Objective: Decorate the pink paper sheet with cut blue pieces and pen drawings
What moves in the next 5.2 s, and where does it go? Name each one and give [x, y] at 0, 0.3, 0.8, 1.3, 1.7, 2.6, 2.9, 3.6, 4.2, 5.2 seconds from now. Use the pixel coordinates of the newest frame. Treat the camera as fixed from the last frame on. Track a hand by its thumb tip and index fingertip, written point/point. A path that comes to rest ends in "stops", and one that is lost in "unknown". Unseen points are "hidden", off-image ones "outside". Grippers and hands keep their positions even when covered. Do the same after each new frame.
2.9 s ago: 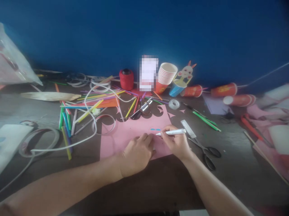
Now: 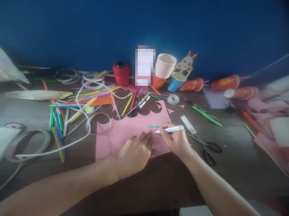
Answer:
white marker pen: [170, 130] [170, 130] [172, 129] [172, 129] [172, 129] [173, 129] [173, 128] [174, 127] [176, 128] [182, 132]
right hand: [161, 129]/[158, 129] [161, 130]/[159, 130] [163, 129]/[164, 131] [163, 129]/[163, 132] [163, 129]/[163, 132] [164, 129]/[164, 131] [164, 129]/[164, 131] [165, 128]/[165, 130] [167, 127]/[167, 130] [171, 129]/[169, 131]

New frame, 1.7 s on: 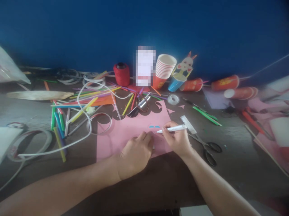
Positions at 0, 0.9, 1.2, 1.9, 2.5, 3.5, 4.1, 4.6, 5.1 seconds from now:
white marker pen: [172, 129] [173, 128] [173, 128] [175, 127] [177, 127] [182, 132] [171, 132] [169, 131] [168, 132]
left hand: [152, 149]/[152, 141] [153, 148]/[151, 142] [153, 149]/[150, 143] [153, 148]/[150, 142] [153, 149]/[151, 141] [154, 148]/[152, 142] [159, 158]/[158, 146] [158, 158]/[156, 149] [157, 158]/[155, 148]
right hand: [163, 129]/[163, 132] [164, 129]/[164, 131] [164, 129]/[164, 131] [165, 128]/[165, 130] [167, 127]/[168, 130] [171, 129]/[169, 131] [163, 131]/[163, 133] [161, 130]/[160, 132] [160, 130]/[159, 132]

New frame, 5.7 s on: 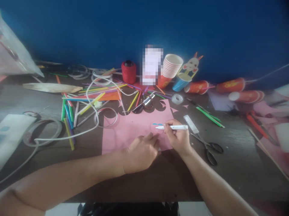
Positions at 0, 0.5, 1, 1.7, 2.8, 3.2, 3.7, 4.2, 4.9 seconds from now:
white marker pen: [173, 127] [169, 128] [170, 128] [168, 129] [169, 130] [193, 126] [191, 126] [183, 122] [175, 124]
left hand: [159, 153]/[157, 145] [159, 153]/[157, 145] [159, 152]/[157, 145] [159, 153]/[157, 146] [160, 153]/[157, 145] [159, 147]/[159, 142] [159, 143]/[162, 138] [157, 143]/[159, 138] [157, 147]/[158, 140]
right hand: [165, 125]/[164, 128] [162, 127]/[160, 128] [163, 126]/[162, 127] [161, 127]/[159, 128] [164, 127]/[162, 128] [188, 121]/[183, 125] [188, 121]/[182, 126] [178, 119]/[174, 117] [171, 119]/[169, 112]

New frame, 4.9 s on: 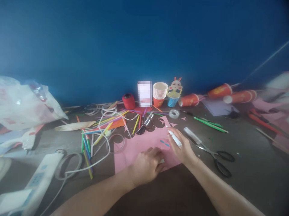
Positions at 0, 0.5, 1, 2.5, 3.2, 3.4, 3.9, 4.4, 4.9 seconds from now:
white marker pen: [175, 139] [171, 139] [171, 136] [172, 135] [172, 135] [173, 135] [180, 142] [176, 145] [173, 144]
white marker cap: [162, 161] [163, 163] [165, 163] [165, 165] [166, 165] [166, 165] [164, 157] [165, 153] [164, 153]
left hand: [164, 165]/[164, 157] [166, 167]/[167, 160] [168, 167]/[168, 159] [168, 167]/[170, 159] [168, 168]/[170, 159] [169, 168]/[170, 160] [167, 160]/[168, 157] [166, 157]/[167, 158] [165, 158]/[168, 156]
right hand: [170, 136]/[167, 129] [166, 138]/[162, 130] [166, 136]/[162, 130] [167, 135]/[162, 131] [168, 135]/[163, 131] [169, 135]/[165, 130] [177, 136]/[174, 143] [168, 145]/[168, 151] [167, 143]/[167, 149]

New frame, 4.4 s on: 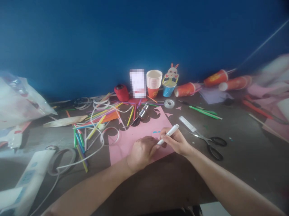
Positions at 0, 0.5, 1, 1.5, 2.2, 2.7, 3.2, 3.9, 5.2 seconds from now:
white marker pen: [169, 134] [166, 133] [165, 132] [174, 128] [187, 114] [189, 117] stops
white marker cap: [160, 143] [158, 143] [157, 141] [164, 140] [186, 131] [198, 125] stops
black and silver marker: [141, 114] [141, 114] [141, 114] [141, 114] [141, 114] [141, 114] [140, 124] [174, 155] [184, 149]
black marker cap: [135, 122] [135, 122] [135, 122] [135, 122] [135, 122] [135, 122] [136, 129] [162, 150] [165, 151]
left hand: [160, 147]/[161, 147] [159, 148]/[162, 146] [157, 145]/[160, 146] [162, 150]/[158, 147] [165, 160]/[162, 149] [163, 160]/[160, 150] [162, 159]/[158, 151] [163, 155]/[159, 146] [166, 155]/[160, 152]
right hand: [162, 135]/[162, 141] [160, 133]/[161, 138] [158, 135]/[158, 139] [172, 124]/[170, 132] [191, 113]/[189, 106] [144, 123]/[141, 124] [139, 128]/[133, 127] [174, 159]/[163, 148] [171, 148]/[171, 153]

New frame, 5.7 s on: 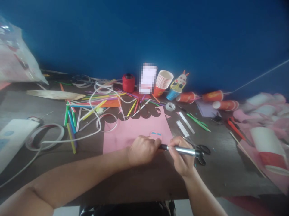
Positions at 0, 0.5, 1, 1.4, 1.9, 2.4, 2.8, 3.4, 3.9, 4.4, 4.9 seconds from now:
black and silver marker: [181, 150] [183, 154] [180, 147] [171, 139] [227, 125] [196, 156] [173, 153] [179, 132] [176, 135] stops
black marker cap: [162, 146] [163, 148] [162, 144] [157, 142] [150, 134] [158, 152] [157, 156] [158, 155] [158, 159] stops
round pink paper cutout with blue pieces: [156, 137] [156, 137] [156, 137] [156, 137] [156, 137] [178, 138] [163, 138] [155, 136] stops
left hand: [163, 150]/[156, 146] [163, 152]/[157, 147] [163, 147]/[158, 143] [161, 146]/[156, 142] [160, 139]/[151, 143] [154, 150]/[156, 150] [154, 155]/[156, 151] [153, 151]/[157, 148] [154, 152]/[161, 145] stops
right hand: [171, 145]/[169, 149] [173, 147]/[171, 150] [169, 143]/[168, 145] [159, 135]/[163, 143] [214, 114]/[212, 125] [184, 144]/[183, 138] [166, 148]/[162, 142] [173, 126]/[168, 125] [165, 129]/[166, 134] stops

